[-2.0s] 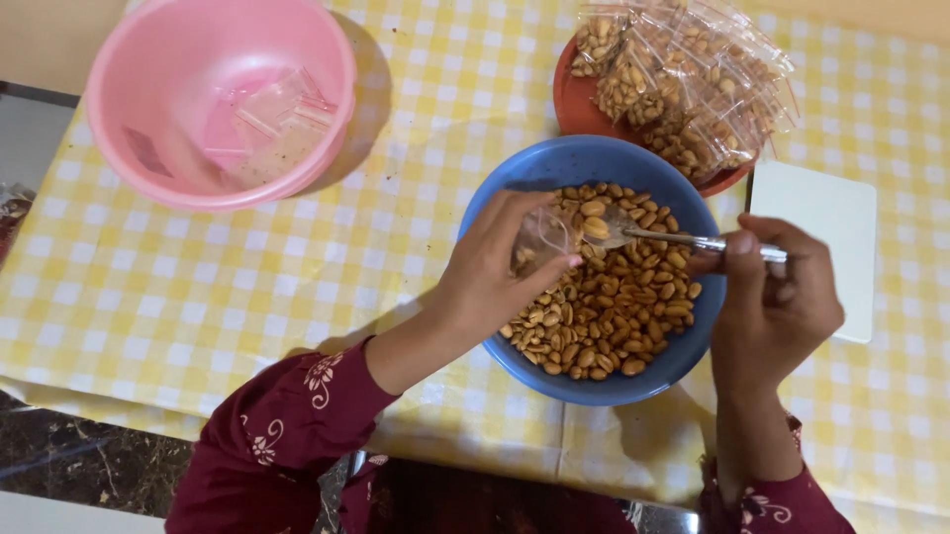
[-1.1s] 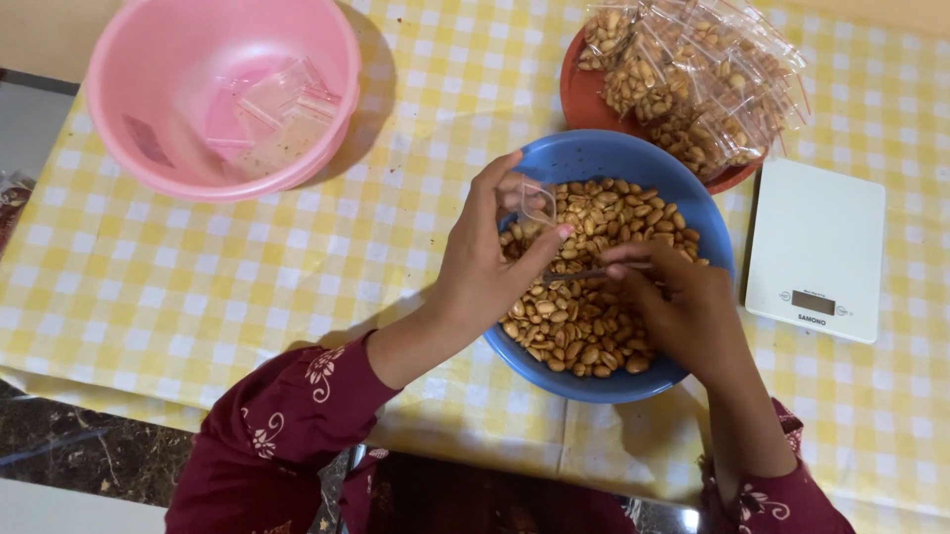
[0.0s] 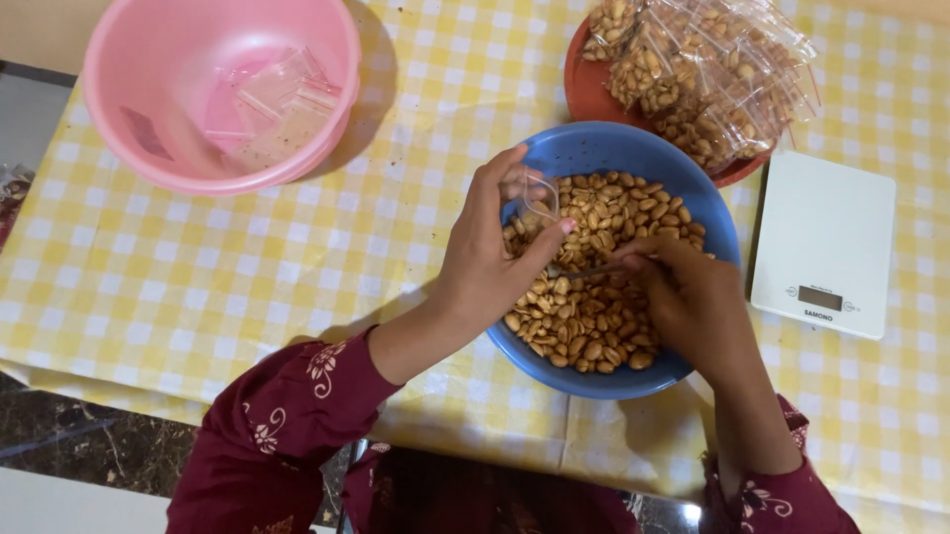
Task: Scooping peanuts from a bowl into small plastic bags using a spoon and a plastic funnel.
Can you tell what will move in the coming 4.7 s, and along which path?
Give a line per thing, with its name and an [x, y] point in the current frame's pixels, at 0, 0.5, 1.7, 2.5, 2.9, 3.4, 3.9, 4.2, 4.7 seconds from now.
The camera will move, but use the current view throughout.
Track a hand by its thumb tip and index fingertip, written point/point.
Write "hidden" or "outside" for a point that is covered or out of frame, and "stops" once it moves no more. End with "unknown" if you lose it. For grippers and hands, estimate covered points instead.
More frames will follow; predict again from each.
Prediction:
metal spoon: [609, 268] [663, 244] [662, 266] [685, 279] [686, 274] [675, 282] [685, 273] [696, 274] [701, 270]
small clear zip bag with peanuts: [530, 214] [532, 216] [580, 276] [577, 263] [586, 260] [579, 260] [576, 256] [575, 254] [574, 249]
left hand: [568, 228]/[524, 149] [567, 229]/[539, 159] [594, 334]/[622, 225] [577, 290]/[603, 222] [574, 291]/[608, 218] [576, 285]/[602, 219] [570, 278]/[598, 248] [571, 269]/[592, 262] [569, 260]/[600, 241]
right hand: [634, 260]/[616, 255] [715, 223]/[707, 221] [692, 274]/[703, 269] [781, 312]/[797, 297] [754, 295]/[768, 289] [715, 302]/[719, 291] [762, 307]/[775, 296] [781, 317]/[786, 301] [789, 328]/[805, 310]

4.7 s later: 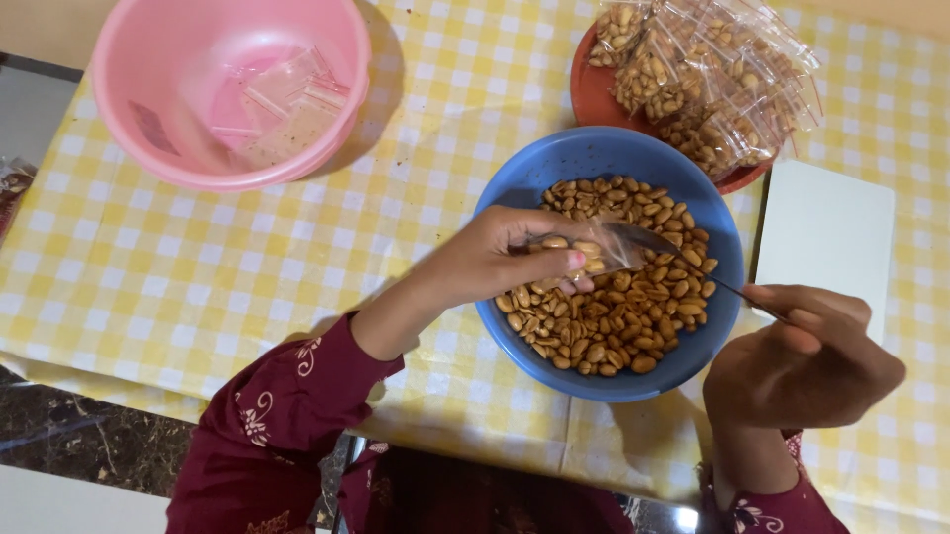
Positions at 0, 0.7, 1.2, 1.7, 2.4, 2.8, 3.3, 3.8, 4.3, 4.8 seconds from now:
metal spoon: [710, 276] [683, 299] [700, 279] [603, 264] [634, 266] [736, 246] [688, 246] [705, 254] [687, 274] [589, 277]
small clear zip bag with peanuts: [583, 252] [575, 271] [567, 265] [544, 214] [538, 199] [573, 233] [568, 237] [564, 244] [562, 255] [556, 232]
left hand: [578, 263]/[609, 246] [572, 250]/[596, 280] [567, 249]/[604, 235] [538, 180]/[591, 174] [530, 174]/[573, 156] [569, 224]/[596, 208] [554, 211]/[595, 175] [550, 216]/[599, 224] [566, 228]/[604, 258] [548, 207]/[597, 196]
right hand: [797, 334]/[812, 317] [748, 332]/[744, 314] [817, 332]/[811, 328] [619, 273]/[613, 246] [684, 246]/[689, 222] [814, 249]/[846, 234] [750, 276]/[780, 271] [785, 283]/[814, 288] [753, 310]/[786, 311] [622, 290]/[592, 279]

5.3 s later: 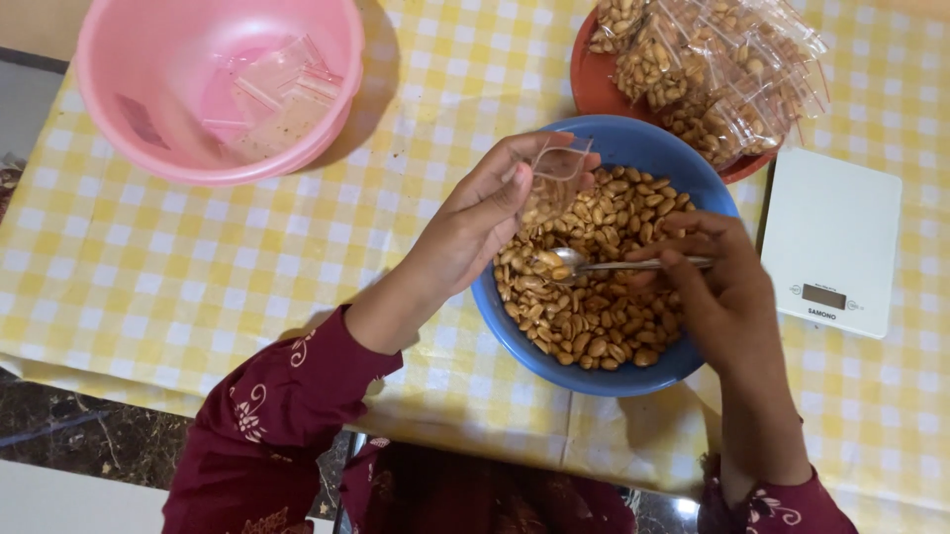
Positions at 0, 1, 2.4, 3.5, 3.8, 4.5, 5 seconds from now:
metal spoon: [623, 266] [672, 254] [639, 277] [604, 260] [615, 266] [715, 240] [690, 269]
small clear zip bag with peanuts: [551, 184] [561, 256] [553, 267] [537, 226] [540, 210] [561, 247] [550, 254]
left hand: [526, 173]/[573, 144] [562, 213]/[596, 237] [578, 275]/[604, 262] [554, 188]/[590, 184] [516, 163]/[586, 156] [565, 219]/[608, 248] [557, 212]/[614, 209]
right hand: [668, 250]/[671, 225] [745, 277]/[799, 259] [717, 325]/[743, 311] [638, 253]/[625, 243] [658, 248]/[660, 223] [796, 248]/[833, 251] [783, 312]/[795, 308]

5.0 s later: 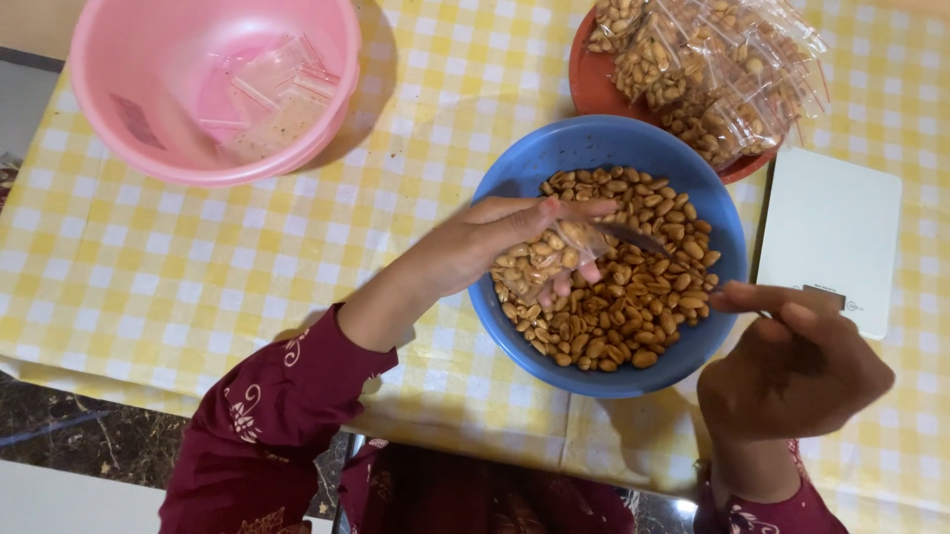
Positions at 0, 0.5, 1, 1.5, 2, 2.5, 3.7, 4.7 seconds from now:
metal spoon: [690, 271] [664, 283] [674, 282] [724, 273] [676, 243] [626, 240] stops
small clear zip bag with peanuts: [549, 255] [548, 273] [552, 278] [552, 271] [549, 250] [565, 262] [572, 276] [579, 279]
left hand: [557, 213]/[614, 210] [563, 228]/[600, 242] [570, 268]/[600, 281] [570, 250]/[608, 249] [570, 230]/[574, 226] [592, 262]/[599, 210] [595, 283]/[605, 277] [593, 274]/[607, 276]
right hand: [784, 314]/[796, 311] [739, 313]/[773, 315] [765, 318]/[779, 310] [834, 301]/[854, 311] [732, 221]/[747, 210] [595, 284]/[613, 262] [608, 280]/[659, 254] [600, 284]/[638, 258]

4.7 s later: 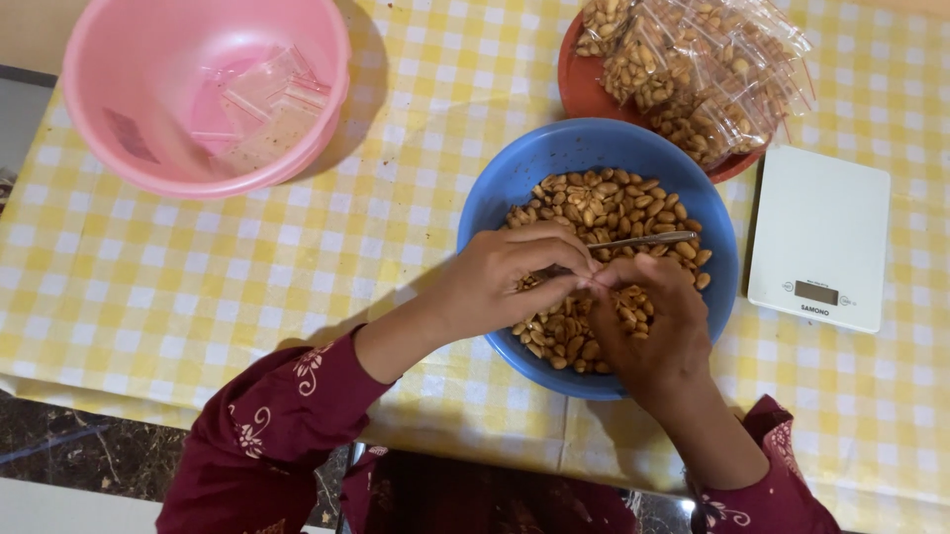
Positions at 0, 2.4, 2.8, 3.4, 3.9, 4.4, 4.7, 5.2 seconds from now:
metal spoon: [620, 242] [620, 242] [615, 243] [661, 256] [698, 253] [710, 255] stops
small clear zip bag with peanuts: [572, 282] [742, 114] stops
right hand: [591, 286]/[628, 260] [698, 188]/[684, 184] [679, 239]/[674, 239] [710, 223]/[709, 201] [778, 219]/[755, 199] [796, 225]/[760, 206] stops

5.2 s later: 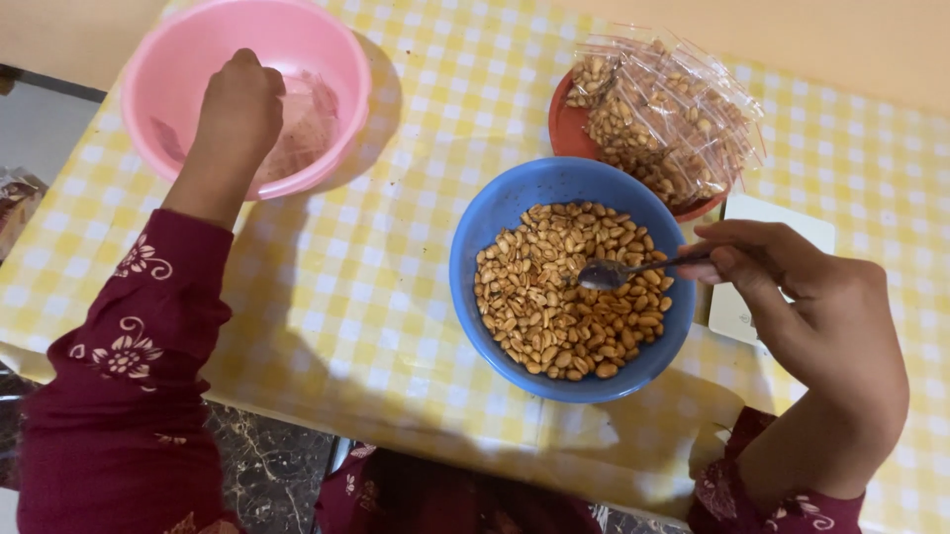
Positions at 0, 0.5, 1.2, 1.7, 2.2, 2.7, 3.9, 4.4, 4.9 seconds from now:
metal spoon: [656, 266] [675, 271] [744, 242] [727, 230] [691, 237] [690, 243] [721, 232] [758, 227] [689, 230]
small empty clear zip bag: [297, 104] [293, 92] [296, 29] [610, 235] [619, 229] [633, 207] [631, 225] [631, 218] [642, 237]
left hand: [256, 95]/[263, 105] [259, 82]/[261, 82] [292, 23]/[289, 23] [627, 210]/[643, 206] [623, 213]/[606, 207] [645, 218]/[633, 234] [660, 247]/[653, 194] [662, 245]/[648, 186] [670, 260]/[662, 222]
right hand: [725, 256]/[701, 234] [735, 259]/[712, 242] [775, 223]/[804, 214] [676, 220]/[681, 211] [640, 243]/[637, 235] [634, 236]/[637, 233] [687, 231]/[697, 218] [845, 220]/[813, 212] [769, 229]/[734, 226]

